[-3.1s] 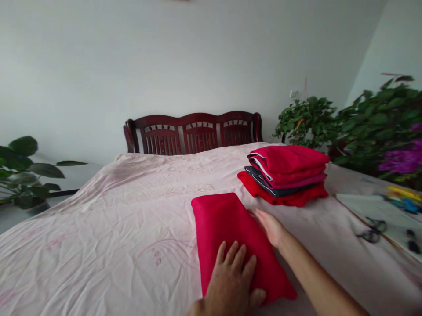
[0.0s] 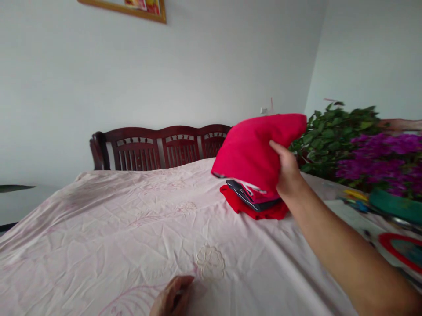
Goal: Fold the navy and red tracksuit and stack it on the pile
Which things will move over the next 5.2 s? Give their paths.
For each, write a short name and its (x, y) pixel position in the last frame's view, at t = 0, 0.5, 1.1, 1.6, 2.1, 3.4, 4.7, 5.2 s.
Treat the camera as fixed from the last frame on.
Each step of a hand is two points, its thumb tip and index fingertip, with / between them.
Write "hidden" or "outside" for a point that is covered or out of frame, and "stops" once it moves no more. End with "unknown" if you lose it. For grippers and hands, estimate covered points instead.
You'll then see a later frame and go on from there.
red and navy tracksuit jacket: (257, 151) (262, 161) (265, 169) (268, 169) stops

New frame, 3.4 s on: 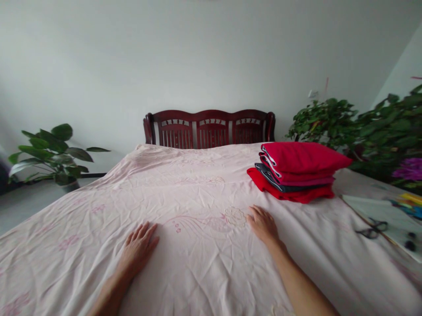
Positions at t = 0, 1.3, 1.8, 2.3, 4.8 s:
red and navy tracksuit jacket: (305, 156) (305, 156) (303, 155) (279, 139) (197, 223)
right hand: (250, 215)/(249, 207) (266, 200)/(268, 196) (297, 160)/(302, 160) (258, 139)/(253, 128) (247, 185)/(246, 182)

